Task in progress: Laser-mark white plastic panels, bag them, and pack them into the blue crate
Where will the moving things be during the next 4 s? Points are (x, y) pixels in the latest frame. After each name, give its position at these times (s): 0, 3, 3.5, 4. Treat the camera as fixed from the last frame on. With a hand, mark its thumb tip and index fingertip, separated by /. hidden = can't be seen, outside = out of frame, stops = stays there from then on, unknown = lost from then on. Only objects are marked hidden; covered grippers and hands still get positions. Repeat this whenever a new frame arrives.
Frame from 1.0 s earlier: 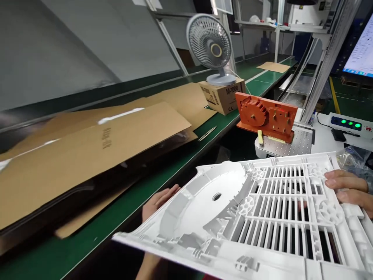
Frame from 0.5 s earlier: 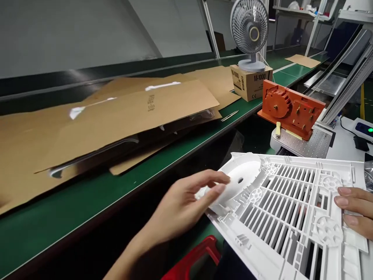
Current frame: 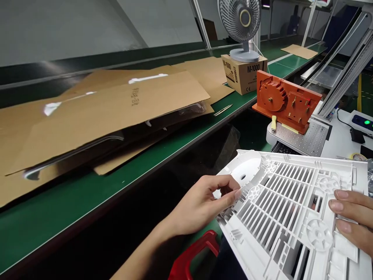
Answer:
white slotted plastic panel: (286, 210) (273, 158) (274, 106) (278, 101)
left hand: (242, 190)/(236, 202) (234, 156)/(226, 139) (250, 94)/(242, 88) (257, 92)/(250, 86)

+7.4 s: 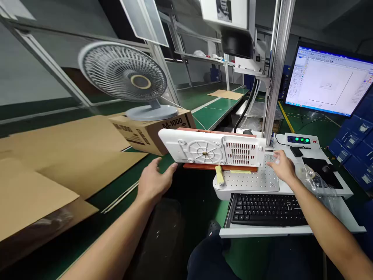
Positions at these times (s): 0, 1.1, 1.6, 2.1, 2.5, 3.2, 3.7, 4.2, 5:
clear plastic bag: (319, 185) (336, 253) (294, 270) (260, 256) (275, 253) (269, 256) (272, 272) (273, 256) (258, 249)
left hand: (178, 163)/(165, 158) (306, 217)/(299, 209) outside/(298, 258) outside/(258, 271) outside outside outside outside unknown
right hand: (268, 162)/(274, 154) (357, 231)/(359, 221) outside/(281, 268) (305, 253)/(308, 234) (315, 252)/(310, 234) (301, 221)/(301, 219) outside/(255, 276) outside/(324, 272) outside/(351, 248)

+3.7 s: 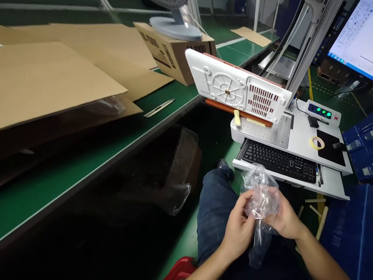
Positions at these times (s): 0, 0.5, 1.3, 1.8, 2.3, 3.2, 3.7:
clear plastic bag: (261, 204) (265, 208) (256, 208) (231, 207) (254, 203) (304, 179) (276, 177)
left hand: (256, 206)/(258, 194) (219, 222)/(223, 211) unknown
right hand: (258, 223)/(259, 189) (336, 200)/(320, 197) outside/(359, 183) (335, 172)/(312, 173) (348, 155)/(313, 161) (351, 132)/(332, 142) (329, 136)/(326, 143)

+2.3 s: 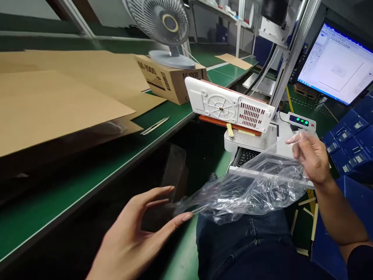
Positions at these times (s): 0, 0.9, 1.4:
clear plastic bag: (254, 191) (304, 153) (281, 160)
left hand: (189, 212)/(171, 189) (275, 175)/(267, 156) (253, 166)/(246, 167)
right hand: (300, 134)/(288, 142) (310, 128)/(301, 136) (302, 134)/(301, 140)

